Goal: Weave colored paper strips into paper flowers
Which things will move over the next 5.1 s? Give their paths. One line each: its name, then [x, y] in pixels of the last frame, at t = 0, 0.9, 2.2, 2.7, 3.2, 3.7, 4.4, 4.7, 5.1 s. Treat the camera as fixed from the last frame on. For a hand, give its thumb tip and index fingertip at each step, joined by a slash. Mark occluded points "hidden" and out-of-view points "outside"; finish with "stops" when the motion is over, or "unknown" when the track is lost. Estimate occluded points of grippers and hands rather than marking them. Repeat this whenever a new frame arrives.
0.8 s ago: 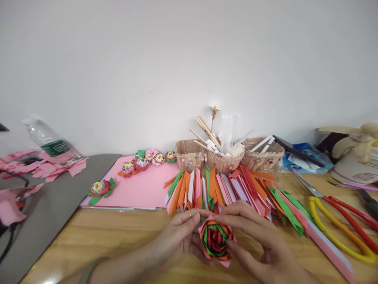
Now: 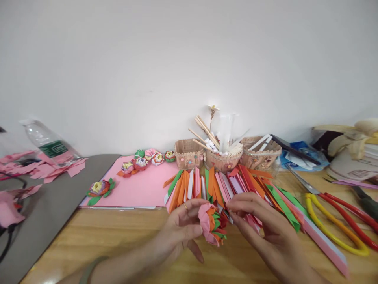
pink, orange, green and red paper flower: [212, 224] [207, 218] [208, 223] [208, 223] [209, 221] [209, 223] [206, 219] [206, 221] [207, 222]
left hand: [205, 228]/[208, 204] [209, 240]/[201, 206] [209, 244]/[200, 211] [209, 244]/[201, 211] [208, 243]/[203, 208] [212, 245]/[206, 211] [206, 235]/[202, 208] [207, 237]/[202, 208] [208, 241]/[203, 210]
right hand: [233, 214]/[225, 211] [225, 223]/[222, 230] [223, 227]/[224, 240] [223, 229]/[220, 237] [222, 230]/[215, 235] [223, 227]/[218, 238] [220, 226]/[212, 231] [216, 224]/[214, 236] [217, 226]/[213, 236]

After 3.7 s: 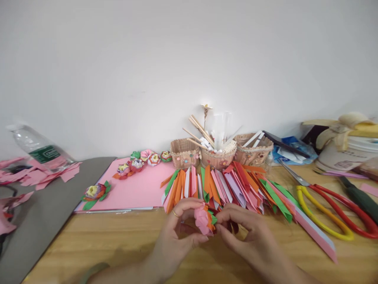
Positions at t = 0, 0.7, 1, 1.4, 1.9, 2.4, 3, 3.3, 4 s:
left hand: [208, 240]/[202, 207] [203, 231]/[197, 206] [204, 233]/[198, 205] [205, 236]/[199, 207] [207, 237]/[201, 209] [203, 234]/[200, 211] [203, 238]/[198, 211] [202, 241]/[198, 213] [204, 238]/[198, 208]
right hand: [218, 222]/[214, 233] [215, 222]/[208, 226] [212, 219]/[210, 231] [213, 222]/[210, 232] [213, 222]/[209, 229] [217, 221]/[210, 230] [213, 223]/[209, 233] [214, 222]/[213, 237] [214, 218]/[217, 236]

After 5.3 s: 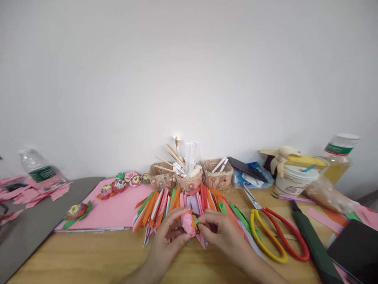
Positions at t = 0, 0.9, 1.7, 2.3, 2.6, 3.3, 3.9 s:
left hand: [187, 234]/[187, 213] [189, 239]/[188, 216] [186, 236]/[186, 216] [189, 240]/[190, 216] [184, 233]/[183, 213] [186, 235]/[181, 211] [188, 244]/[181, 217]
right hand: [203, 229]/[204, 242] [194, 229]/[199, 241] [192, 232]/[197, 241] [195, 236]/[198, 242] [198, 222]/[196, 233] [200, 235]/[189, 232] [198, 233]/[194, 234]

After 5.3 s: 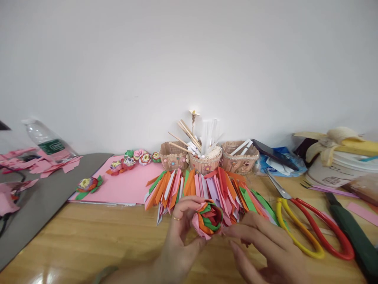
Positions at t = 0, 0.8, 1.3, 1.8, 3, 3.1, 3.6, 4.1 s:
pink, orange, green and red paper flower: [207, 219] [214, 217] [208, 213] [211, 218] [210, 216] [209, 215] [210, 218] [207, 215]
left hand: [210, 234]/[201, 209] [212, 244]/[209, 197] [209, 230]/[202, 198] [211, 237]/[205, 199] [211, 228]/[206, 198] [211, 229]/[206, 199] [213, 234]/[207, 201] [210, 229]/[204, 197]
right hand: [237, 238]/[225, 235] [228, 223]/[227, 233] [226, 222]/[220, 223] [223, 221]/[221, 232] [223, 220]/[221, 233] [222, 220]/[221, 234] [218, 222]/[220, 234] [217, 218]/[221, 237]

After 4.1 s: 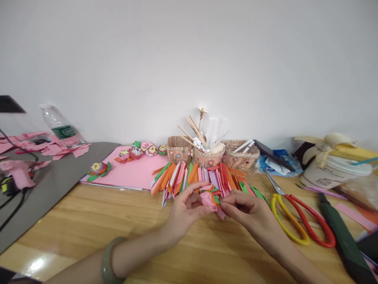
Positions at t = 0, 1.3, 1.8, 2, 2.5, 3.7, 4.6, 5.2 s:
pink, orange, green and red paper flower: [211, 199] [211, 203] [214, 207] [213, 207] [212, 203] [211, 197] [212, 195] [214, 200]
left hand: [214, 210]/[208, 185] [216, 215]/[209, 186] [219, 222]/[213, 191] [219, 221]/[211, 190] [214, 214]/[209, 186] [213, 208]/[205, 185] [215, 209]/[207, 189] [214, 212]/[210, 182]
right hand: [220, 202]/[222, 218] [218, 207]/[219, 216] [219, 211]/[222, 220] [220, 210]/[224, 220] [219, 206]/[220, 219] [233, 206]/[222, 196] [226, 199]/[220, 206] [222, 203]/[221, 211]

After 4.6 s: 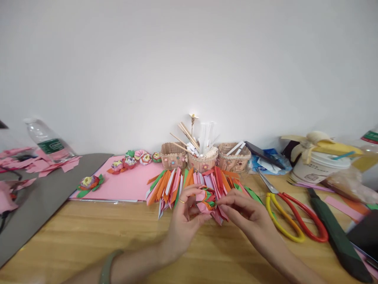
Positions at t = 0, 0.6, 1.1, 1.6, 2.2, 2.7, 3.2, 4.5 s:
pink, orange, green and red paper flower: [207, 201] [209, 205] [206, 204] [208, 209] stops
left hand: [211, 215]/[201, 195] [209, 218]/[204, 187] [209, 216]/[203, 192] [209, 218]/[206, 193] [210, 221]/[205, 194] [210, 218]/[203, 193] [211, 220]/[204, 195] [211, 223]/[204, 194]
right hand: [220, 204]/[215, 211] [217, 208]/[217, 217] [213, 211]/[214, 220] [215, 208]/[215, 224] [221, 212]/[217, 222] [216, 209]/[211, 216] [215, 211]/[214, 222] [214, 211]/[214, 221]

